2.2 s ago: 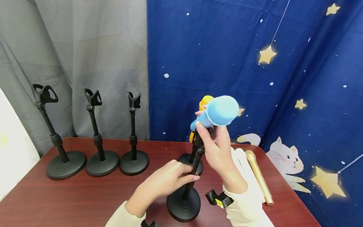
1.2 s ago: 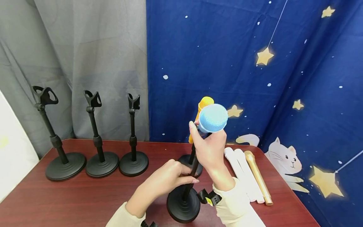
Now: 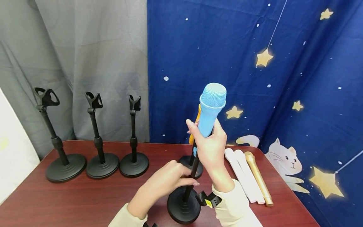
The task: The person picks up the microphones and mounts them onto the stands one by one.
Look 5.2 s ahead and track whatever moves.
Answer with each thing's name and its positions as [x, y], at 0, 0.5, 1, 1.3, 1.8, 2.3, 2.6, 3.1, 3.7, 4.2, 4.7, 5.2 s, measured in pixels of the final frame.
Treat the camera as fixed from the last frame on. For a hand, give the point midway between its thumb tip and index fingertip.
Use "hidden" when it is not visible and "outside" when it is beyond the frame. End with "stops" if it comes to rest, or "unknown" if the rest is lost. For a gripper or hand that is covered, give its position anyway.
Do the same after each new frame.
right hand: [190, 123] [193, 123] [191, 130] [200, 131] [200, 162] [183, 203] [180, 208] stops

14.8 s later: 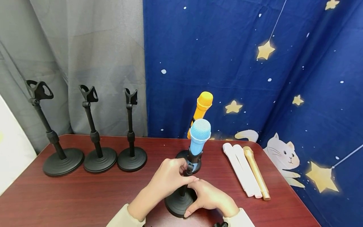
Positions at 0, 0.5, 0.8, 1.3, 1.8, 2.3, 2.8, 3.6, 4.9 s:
blue microphone: [197, 144] [197, 144] [197, 144] [197, 144] [197, 144] [191, 143] [182, 138] [169, 127] [165, 113]
black microphone stand: [187, 175] [188, 175] [188, 175] [187, 178] [187, 178] [183, 177] [176, 171] [166, 158] [163, 143]
left hand: [189, 177] [190, 179] [191, 179] [185, 185] [177, 202] [173, 203] [169, 195] [159, 185] [156, 169]
right hand: [179, 203] [179, 204] [179, 204] [179, 201] [179, 202] [176, 199] [170, 200] [160, 185] [158, 168]

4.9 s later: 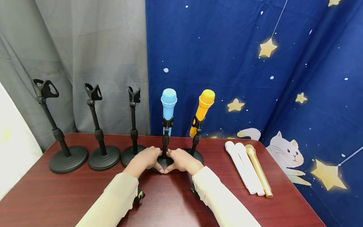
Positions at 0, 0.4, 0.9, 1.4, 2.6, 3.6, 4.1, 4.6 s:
left hand: [159, 167] [160, 162] [160, 162] [154, 164] [118, 135] [129, 129] [131, 130] [132, 132]
right hand: [161, 165] [161, 163] [160, 162] [164, 167] [229, 158] [236, 167] [238, 169] [238, 171]

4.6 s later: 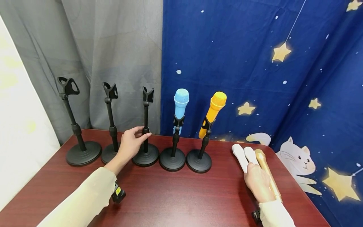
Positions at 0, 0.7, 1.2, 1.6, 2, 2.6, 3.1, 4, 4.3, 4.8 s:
black microphone stand: [146, 132] [145, 129] [160, 142] [177, 157] [188, 164] [194, 169] [195, 171] [198, 174] stops
white microphone: [245, 166] [243, 162] [239, 166] [238, 163] [231, 158] [225, 145] [224, 136] [223, 128] [229, 125] [227, 113]
left hand: [143, 130] [144, 129] [160, 142] [178, 158] [189, 166] [195, 172] [199, 174] [202, 177] stops
right hand: [247, 174] [243, 162] [238, 161] [235, 161] [227, 157] [221, 147] [222, 139] [222, 132] [219, 127] [219, 117]

